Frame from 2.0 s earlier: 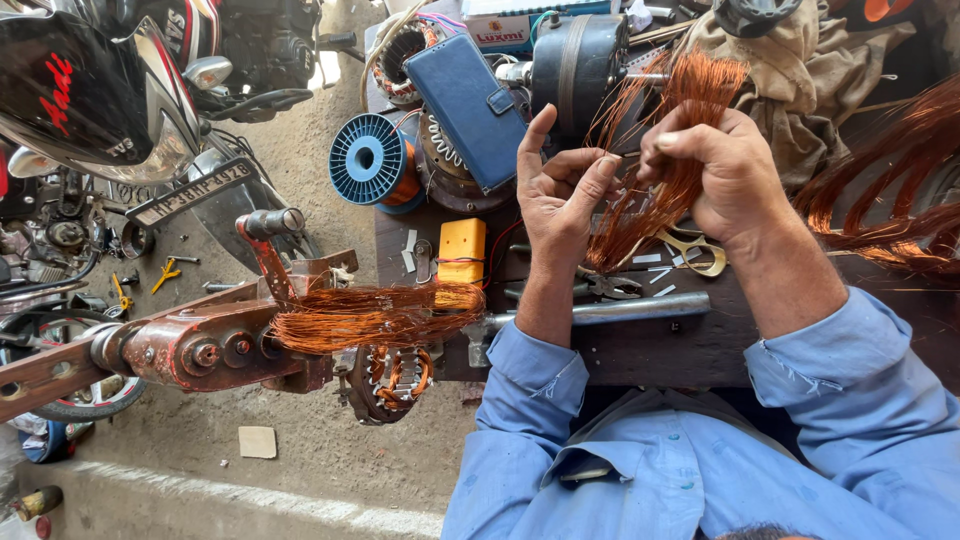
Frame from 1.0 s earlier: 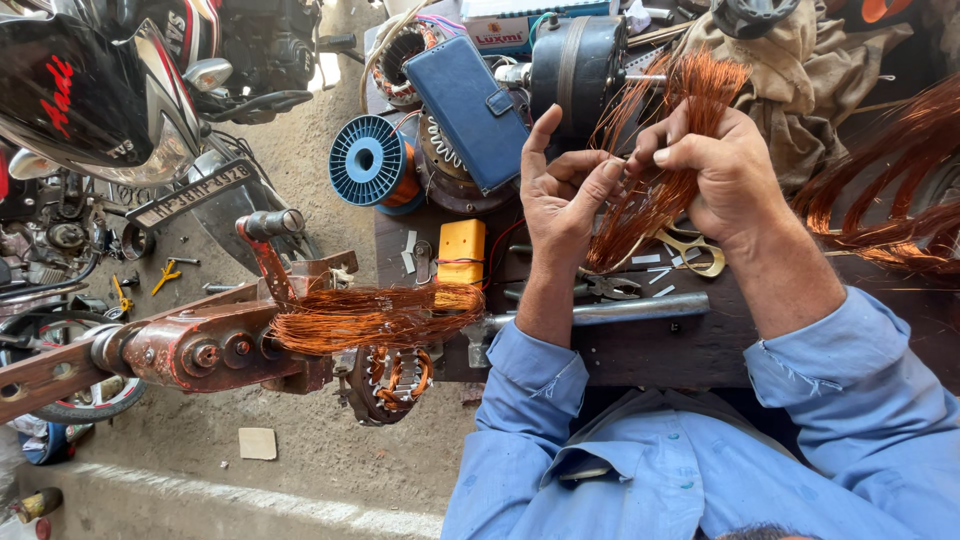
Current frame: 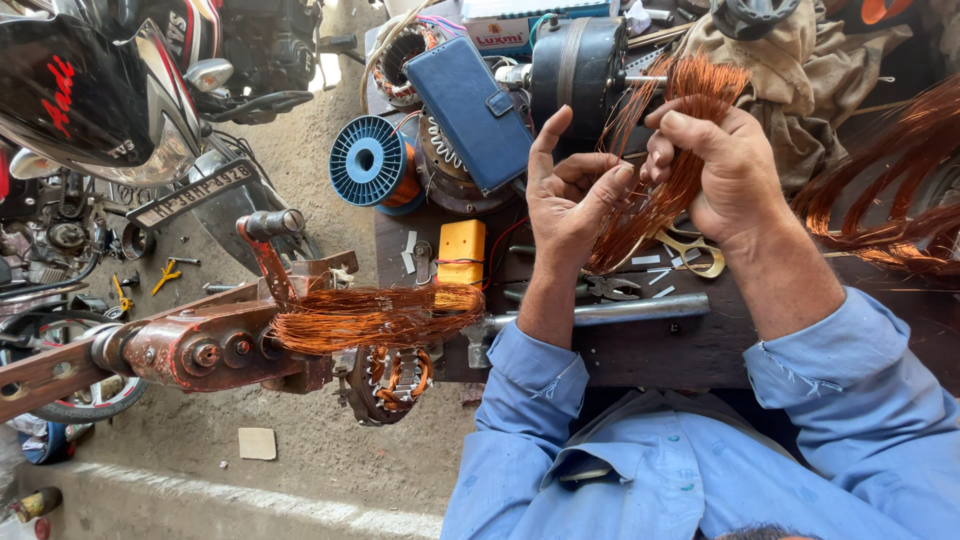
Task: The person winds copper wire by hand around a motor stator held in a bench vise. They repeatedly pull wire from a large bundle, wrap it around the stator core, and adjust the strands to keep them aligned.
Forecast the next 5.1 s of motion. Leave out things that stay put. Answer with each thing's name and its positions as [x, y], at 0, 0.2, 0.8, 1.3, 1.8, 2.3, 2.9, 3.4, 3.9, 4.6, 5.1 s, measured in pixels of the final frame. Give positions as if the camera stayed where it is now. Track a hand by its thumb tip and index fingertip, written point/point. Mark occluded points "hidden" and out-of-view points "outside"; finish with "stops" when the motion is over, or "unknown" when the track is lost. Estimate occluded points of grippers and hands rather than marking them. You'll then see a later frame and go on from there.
copper wire coil: [672, 168] [672, 166] [669, 162] [668, 163] [662, 164] [653, 165] [645, 169] [641, 166] [641, 170] [633, 195] [631, 187]
left hand: [623, 173]/[567, 112] [619, 171]/[562, 110] [609, 166]/[553, 108] [596, 162]/[538, 107] [586, 162]/[528, 108] [594, 171]/[533, 108] [580, 172]/[521, 108] [586, 175]/[529, 109] [595, 179]/[536, 109] [583, 204]/[523, 129] [560, 191]/[503, 127]
right hand: [672, 122]/[662, 121] [665, 130]/[665, 126] [649, 126]/[651, 127] [649, 129]/[647, 128] [642, 142]/[642, 143] [631, 139]/[629, 136] [629, 154]/[627, 155] [618, 147]/[618, 143] [625, 132]/[620, 130] [612, 161]/[608, 156] [602, 170]/[603, 164]

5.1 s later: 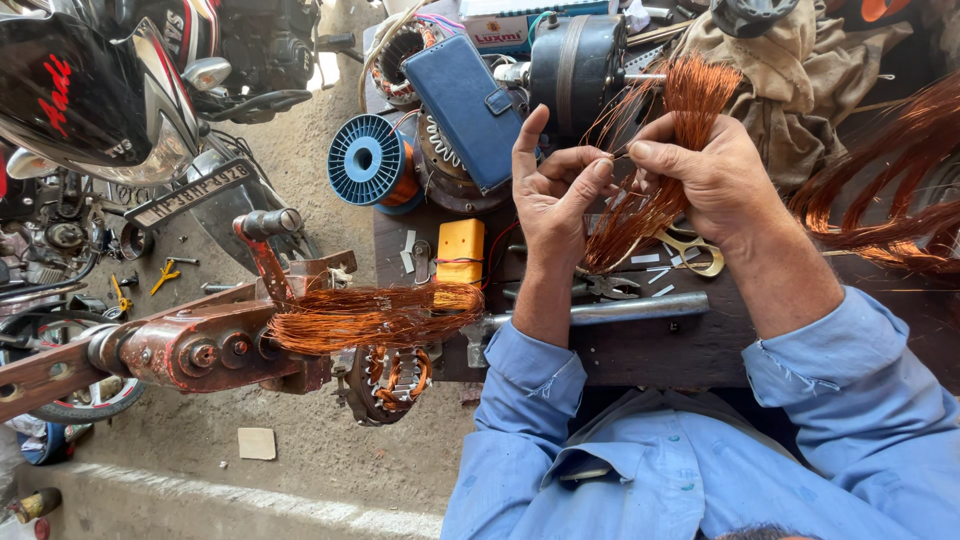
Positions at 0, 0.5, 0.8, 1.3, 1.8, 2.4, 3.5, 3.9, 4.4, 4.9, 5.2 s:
copper wire coil: [669, 165] [666, 170] [665, 173] [663, 172] [665, 172] [660, 180] [665, 173] [668, 175] [663, 190] [662, 204] [664, 212]
left hand: [601, 169]/[544, 111] [610, 175]/[554, 113] [605, 175]/[548, 116] [614, 179]/[560, 115] [613, 177]/[560, 114] [608, 183]/[555, 122] [624, 183]/[571, 120] [620, 183]/[567, 121] [605, 190]/[553, 133] [612, 208]/[563, 150] [608, 213]/[559, 156]
right hand: [642, 149]/[642, 144] [646, 143]/[638, 140] [665, 150]/[655, 147] [646, 138]/[641, 136] [671, 144]/[656, 145] [666, 147]/[651, 150] [658, 135]/[655, 135] [662, 144]/[653, 146] [672, 155]/[663, 146] [639, 169]/[636, 170] [640, 180]/[636, 177]

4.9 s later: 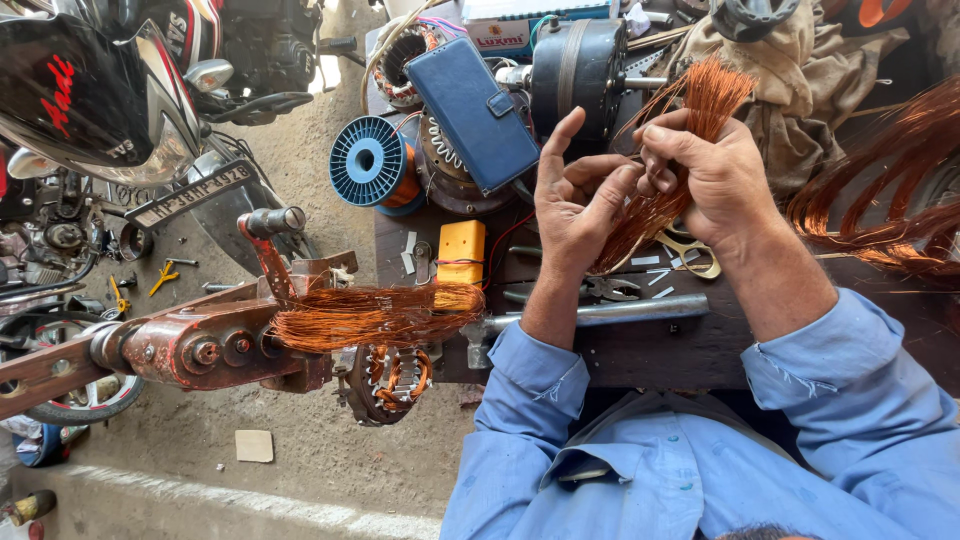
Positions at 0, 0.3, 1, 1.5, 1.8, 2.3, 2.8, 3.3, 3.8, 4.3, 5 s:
copper wire coil: [678, 168] [681, 175] [683, 179] [674, 188] [674, 189] [676, 194] [671, 204] [673, 217] [669, 230] [669, 240] [669, 265]
left hand: [626, 173]/[576, 115] [623, 178]/[572, 121] [632, 185]/[579, 124] [605, 188]/[550, 130] [600, 188]/[554, 129] [596, 190]/[549, 131] [600, 204]/[547, 138] [618, 227]/[561, 151] [624, 245]/[561, 162] [617, 251]/[556, 169] [621, 279]/[553, 188]
right hand: [655, 131]/[652, 133] [656, 141]/[652, 140] [655, 154]/[657, 150] [644, 179]/[652, 168] [648, 169]/[646, 162] [667, 167]/[662, 164] [663, 181]/[660, 176] [655, 182]/[652, 183] [639, 197]/[639, 193] [627, 226]/[625, 216] [649, 232]/[640, 230]

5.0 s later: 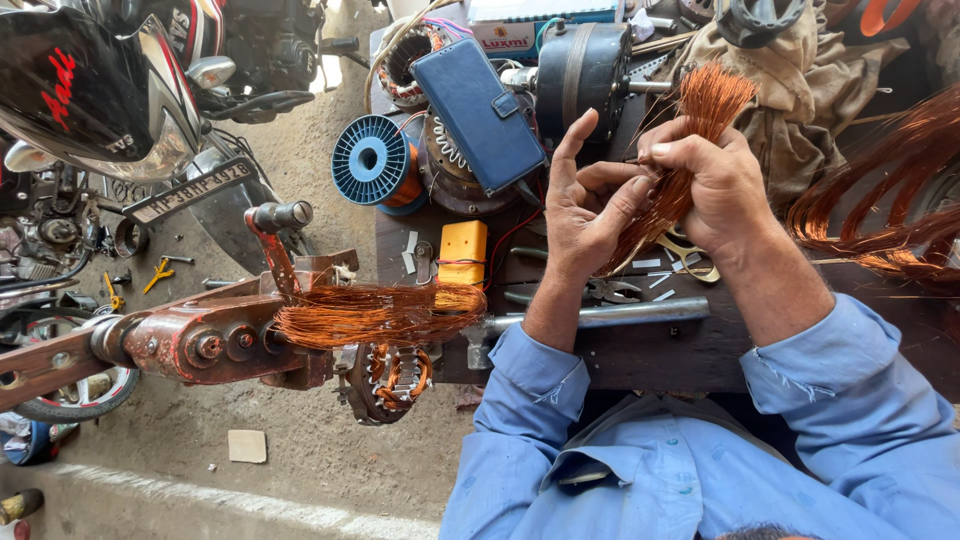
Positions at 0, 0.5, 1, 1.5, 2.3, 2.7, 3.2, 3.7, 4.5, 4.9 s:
copper wire coil: [679, 171] [681, 179] [721, 246] [713, 263] [779, 154] [743, 123] [624, 189] [543, 203] [465, 232] [471, 250]
left hand: [642, 184]/[588, 116] [654, 200]/[614, 135] [737, 282]/[613, 156] [659, 269]/[639, 163] [572, 284]/[596, 265] [615, 298]/[648, 292] [499, 228]/[534, 224] [487, 291]/[505, 285] [386, 235]/[416, 229] [360, 203]/[402, 195]
right hand: [664, 146]/[657, 144] [651, 152]/[650, 151] [793, 151]/[654, 120] unknown

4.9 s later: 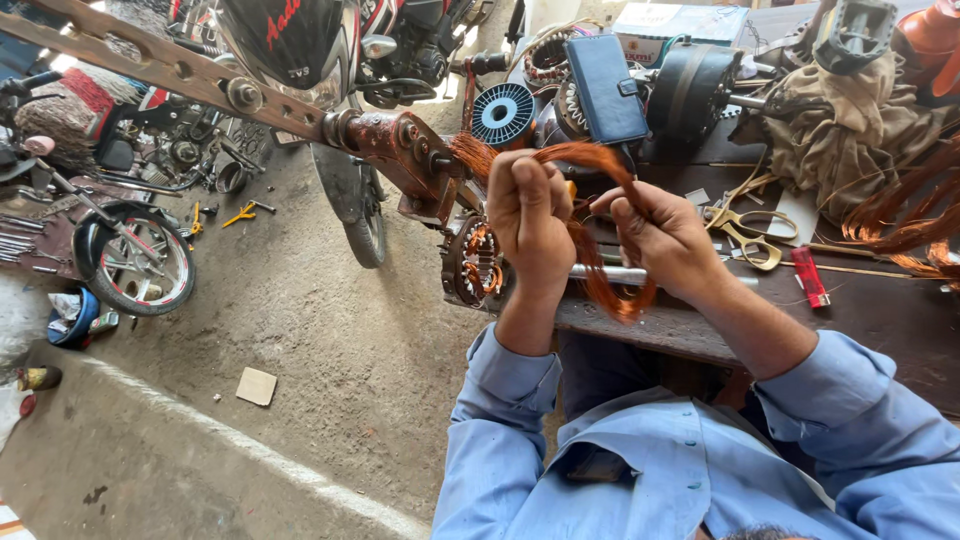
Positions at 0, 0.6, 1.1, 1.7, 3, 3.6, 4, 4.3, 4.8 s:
copper wire coil: [597, 222] [582, 215] [594, 172] [522, 141] [498, 157] stops
left hand: [522, 166]/[548, 173] [456, 174]/[491, 185] [543, 117]/[539, 116] [475, 27]/[466, 28] [776, 231]/[797, 212] outside outside outside outside
right hand: [618, 205]/[600, 209] [701, 231]/[670, 224] [658, 188]/[647, 161] [561, 147]/[547, 139] [858, 293]/[878, 280] outside outside outside outside

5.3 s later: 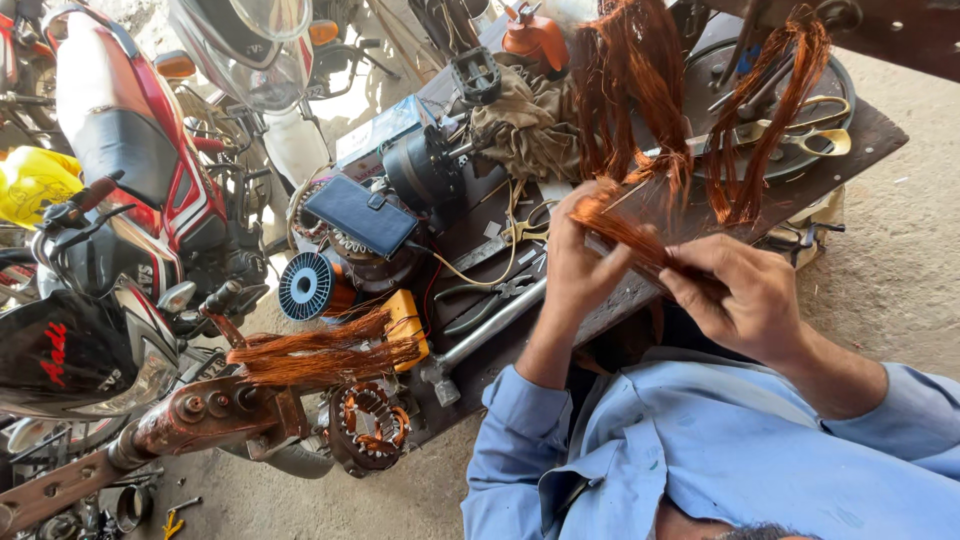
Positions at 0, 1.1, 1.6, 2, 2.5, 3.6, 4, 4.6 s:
copper wire coil: [638, 243] [591, 270] [535, 334] [474, 317] [437, 268] [373, 216] [362, 162] [358, 204]
left hand: [641, 235]/[603, 188] [548, 217]/[561, 215] [478, 294]/[501, 294] [461, 274]/[485, 266] [395, 230]/[418, 212] [366, 163]/[384, 137] [401, 176]/[401, 151] [353, 201]/[371, 187]
right hand: [668, 274]/[680, 256] [704, 269]/[700, 214] [664, 251]/[648, 224] [564, 356]/[537, 318] [542, 296]/[533, 282] [437, 210]/[442, 233] [431, 181]/[433, 193] [454, 218]/[458, 229]

